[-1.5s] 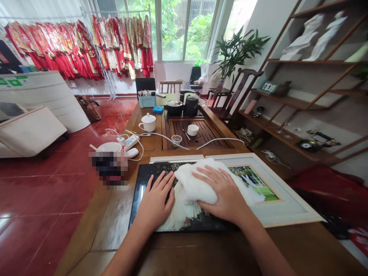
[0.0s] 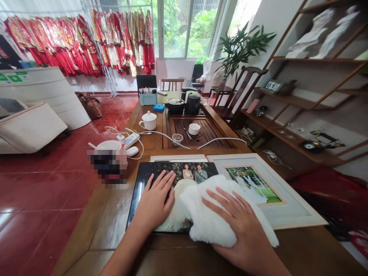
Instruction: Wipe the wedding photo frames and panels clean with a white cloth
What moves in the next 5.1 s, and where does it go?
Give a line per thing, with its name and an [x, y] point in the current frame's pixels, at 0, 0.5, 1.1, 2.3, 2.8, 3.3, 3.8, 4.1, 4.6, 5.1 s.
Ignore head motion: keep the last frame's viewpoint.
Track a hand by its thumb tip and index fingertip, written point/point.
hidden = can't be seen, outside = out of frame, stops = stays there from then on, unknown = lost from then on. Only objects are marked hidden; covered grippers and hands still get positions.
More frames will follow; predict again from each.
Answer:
white cloth: [223, 210] [212, 177] [212, 182] [213, 193] [213, 182] [217, 202] [212, 180] [213, 193] [210, 178] [217, 202]
right hand: [214, 234]/[204, 200] [199, 193]/[193, 170] [198, 196]/[193, 173] [199, 208]/[194, 184] [196, 193]/[191, 173] [202, 213]/[196, 188] [195, 189]/[190, 171] [202, 206]/[195, 183] [195, 184]/[190, 167] [203, 215]/[195, 190]

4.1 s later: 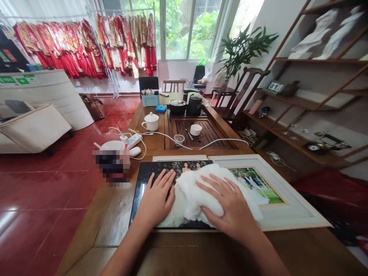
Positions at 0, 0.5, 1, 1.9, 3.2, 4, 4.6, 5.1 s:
white cloth: [215, 192] [212, 178] [219, 201] [214, 192] [220, 202] [219, 201] [214, 180] [215, 191]
right hand: [203, 206]/[197, 183] [197, 184]/[192, 167] [205, 214]/[197, 190] [203, 204]/[196, 183] [207, 217]/[198, 192] [206, 215]/[198, 190] [199, 191]/[194, 172] [204, 203]/[197, 182]

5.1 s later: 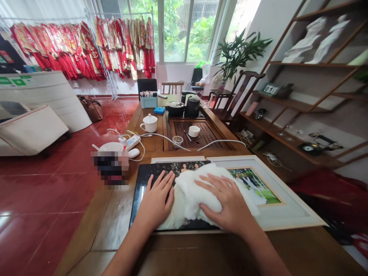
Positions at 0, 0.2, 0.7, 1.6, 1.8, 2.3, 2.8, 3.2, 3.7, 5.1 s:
white cloth: [213, 192] [213, 179] [221, 208] [220, 207] [215, 197] [212, 189] [212, 187] [212, 188] [213, 187] [217, 205]
right hand: [202, 204]/[195, 183] [199, 188]/[194, 171] [207, 221]/[200, 195] [206, 221]/[199, 196] [203, 209]/[196, 187] [200, 203]/[195, 182] [199, 197]/[193, 177] [200, 200]/[194, 180] [201, 198]/[195, 179] [205, 221]/[197, 195]

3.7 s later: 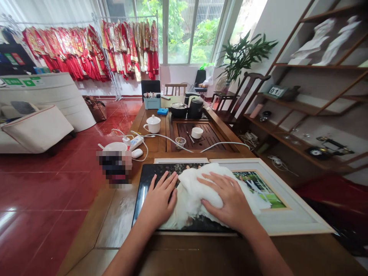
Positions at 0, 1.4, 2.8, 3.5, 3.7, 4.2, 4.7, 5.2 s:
white cloth: [216, 189] [221, 207] [215, 184] [215, 183] [215, 182] [217, 197] [217, 192] [216, 189]
right hand: [204, 200]/[198, 180] [208, 223]/[200, 196] [201, 193]/[196, 176] [201, 191]/[196, 174] [201, 192]/[196, 174] [207, 209]/[200, 188] [205, 205]/[199, 184] [204, 198]/[198, 180]

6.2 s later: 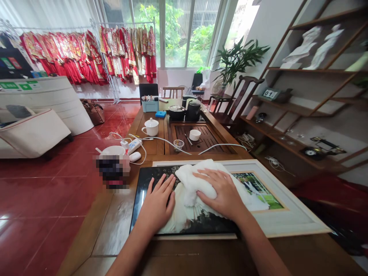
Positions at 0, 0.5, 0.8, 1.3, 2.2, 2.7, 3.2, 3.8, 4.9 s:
white cloth: [213, 185] [221, 208] [214, 188] [218, 202] [218, 205] [214, 184] [219, 207] [212, 181] [214, 196]
right hand: [199, 193]/[194, 176] [208, 221]/[201, 197] [202, 197]/[196, 180] [206, 217]/[198, 193] [206, 220]/[198, 196] [199, 193]/[194, 176] [206, 219]/[199, 195] [197, 189]/[193, 172] [204, 215]/[195, 189]

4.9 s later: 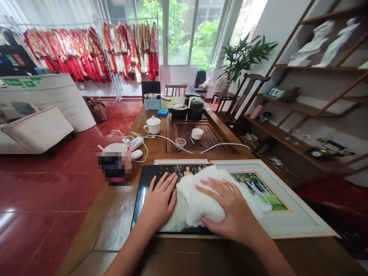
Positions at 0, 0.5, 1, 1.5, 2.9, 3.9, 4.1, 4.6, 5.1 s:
white cloth: [215, 196] [213, 188] [212, 200] [211, 183] [215, 194] [218, 191] [227, 215] [216, 177] [227, 213]
right hand: [205, 214]/[196, 188] [203, 201]/[194, 181] [207, 222]/[193, 196] [201, 197]/[192, 178] [207, 210]/[198, 188] [205, 204]/[202, 182] [213, 232]/[207, 204] [201, 184]/[198, 167] [214, 230]/[208, 203]

